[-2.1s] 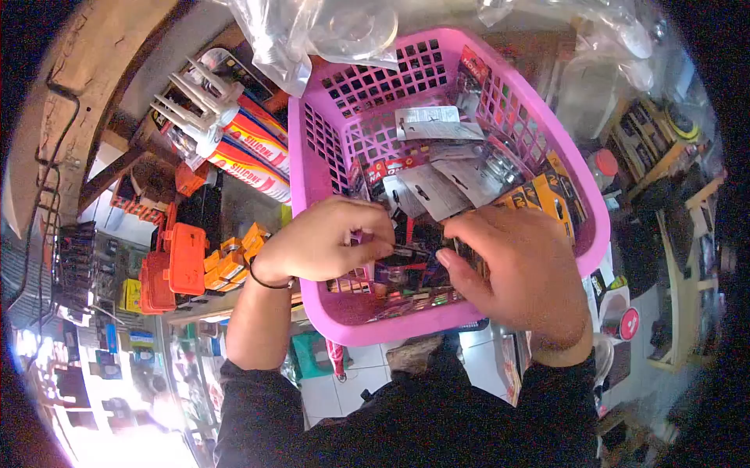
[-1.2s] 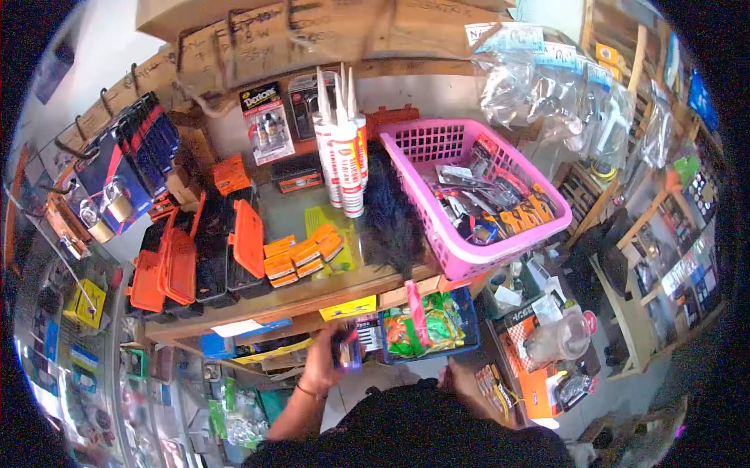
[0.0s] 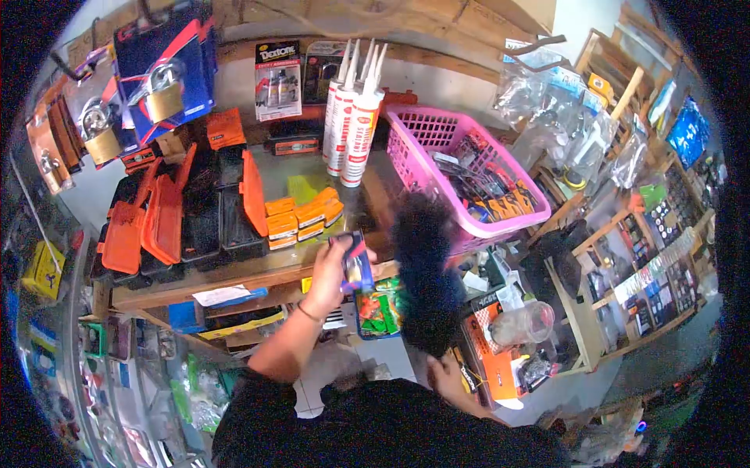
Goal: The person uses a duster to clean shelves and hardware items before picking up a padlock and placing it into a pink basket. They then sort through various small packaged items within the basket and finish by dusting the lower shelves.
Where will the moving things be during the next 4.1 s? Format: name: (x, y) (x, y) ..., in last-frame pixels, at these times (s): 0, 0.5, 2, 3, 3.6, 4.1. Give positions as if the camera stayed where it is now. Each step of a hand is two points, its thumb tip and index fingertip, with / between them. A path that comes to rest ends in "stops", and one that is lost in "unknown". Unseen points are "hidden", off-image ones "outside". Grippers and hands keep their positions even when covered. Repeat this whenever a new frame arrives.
black feather duster with pink handle: (428, 284) (402, 266) (406, 271) (405, 273) (408, 267) (404, 267)
left hand: (348, 239)/(360, 244) (364, 175)/(395, 184) (361, 179)/(394, 191) (357, 177)/(396, 190) (355, 179)/(396, 191) (362, 179)/(397, 192)
right hand: (431, 357)/(436, 371) (425, 326)/(428, 337) (417, 327)/(425, 341) (410, 330)/(418, 346) (410, 326)/(415, 342) (410, 325)/(415, 340)

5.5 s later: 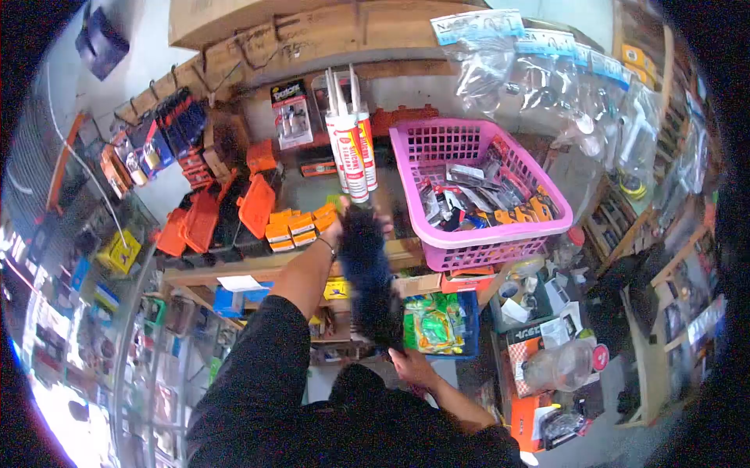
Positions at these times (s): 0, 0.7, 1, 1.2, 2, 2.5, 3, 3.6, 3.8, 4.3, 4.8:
black feather duster with pink handle: (371, 284) (392, 278) (379, 285) (398, 277) (394, 278) (395, 278) (394, 281) (378, 286) stops

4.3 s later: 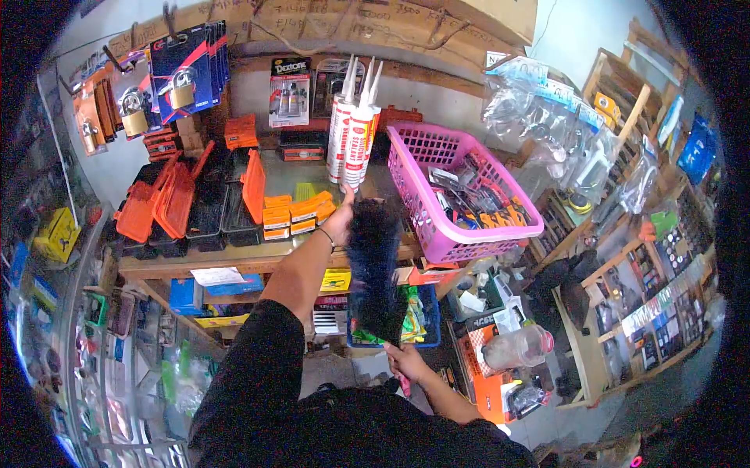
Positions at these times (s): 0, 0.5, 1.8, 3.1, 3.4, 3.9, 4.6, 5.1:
black feather duster with pink handle: (376, 278) (370, 278) (367, 279) (380, 272) (368, 280) (373, 280) (383, 271) (388, 268)
right hand: (384, 346)/(391, 358) (385, 344)/(391, 359) (384, 344)/(388, 356) (398, 337)/(407, 351) (390, 344)/(400, 359) (391, 346)/(402, 359) (397, 335)/(403, 350) (398, 333)/(405, 347)

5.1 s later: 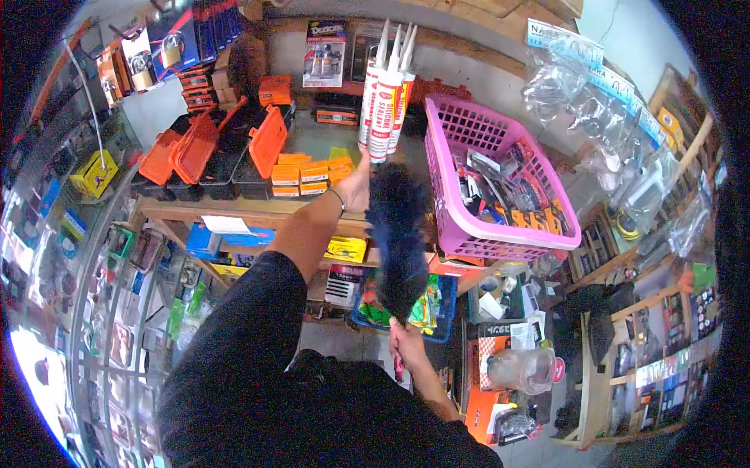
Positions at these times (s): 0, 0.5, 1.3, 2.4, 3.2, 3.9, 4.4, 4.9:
left hand: (363, 145)/(397, 174) (367, 147)/(401, 180) (364, 146)/(404, 178) (367, 150)/(396, 181) (376, 156)/(401, 184) (366, 151)/(391, 183) stops

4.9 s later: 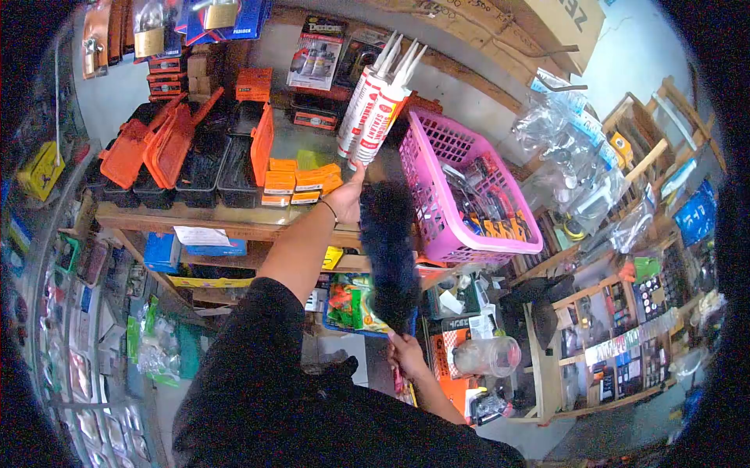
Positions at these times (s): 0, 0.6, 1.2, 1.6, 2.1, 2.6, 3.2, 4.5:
black feather duster with pink handle: (391, 262) (375, 268) (364, 265) (380, 264) (385, 262) (379, 254) (386, 253) (390, 253)
left hand: (358, 160)/(388, 192) (358, 159)/(392, 194) (357, 159)/(390, 189) (363, 159)/(393, 192) (357, 158)/(391, 191) (349, 158)/(381, 185) (347, 156)/(377, 177) (352, 161)/(387, 188)
right hand: (387, 334)/(393, 349) (379, 336)/(384, 354) (374, 336)/(380, 354) (378, 334)/(382, 352) (380, 331)/(385, 352) (391, 322)/(400, 337) (404, 317)/(414, 333) (395, 323)/(404, 340)

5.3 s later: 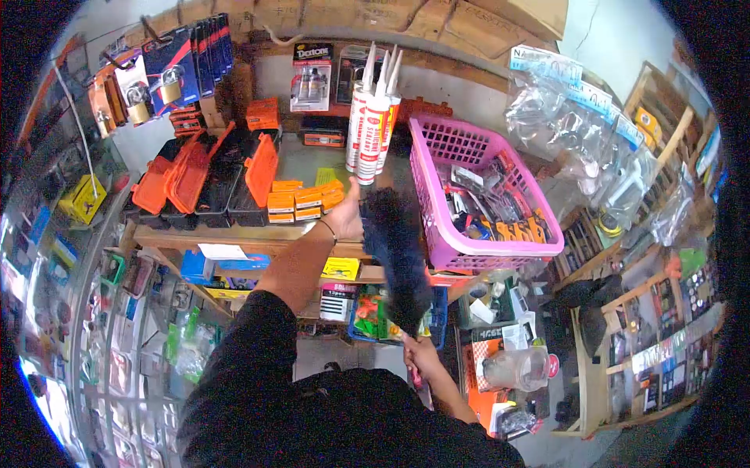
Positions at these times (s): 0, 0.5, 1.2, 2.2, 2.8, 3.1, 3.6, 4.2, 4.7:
black feather duster with pink handle: (398, 267) (389, 267) (389, 260) (380, 262) (371, 261) (383, 255) (379, 259) (392, 253) (380, 262)
left hand: (353, 175)/(391, 198) (351, 175)/(390, 198) (366, 195)/(377, 202) (351, 173)/(382, 189) (344, 171)/(382, 186) (343, 173)/(381, 188) (340, 173)/(377, 188) (337, 172)/(373, 189) (342, 175)/(381, 189)
right hand: (401, 336)/(408, 353) (398, 335)/(405, 352) (405, 336)/(413, 354) (388, 326)/(395, 346) (391, 325)/(401, 343) (395, 323)/(404, 340) (396, 325)/(404, 342) (400, 322)/(410, 337) (402, 325)/(413, 341)

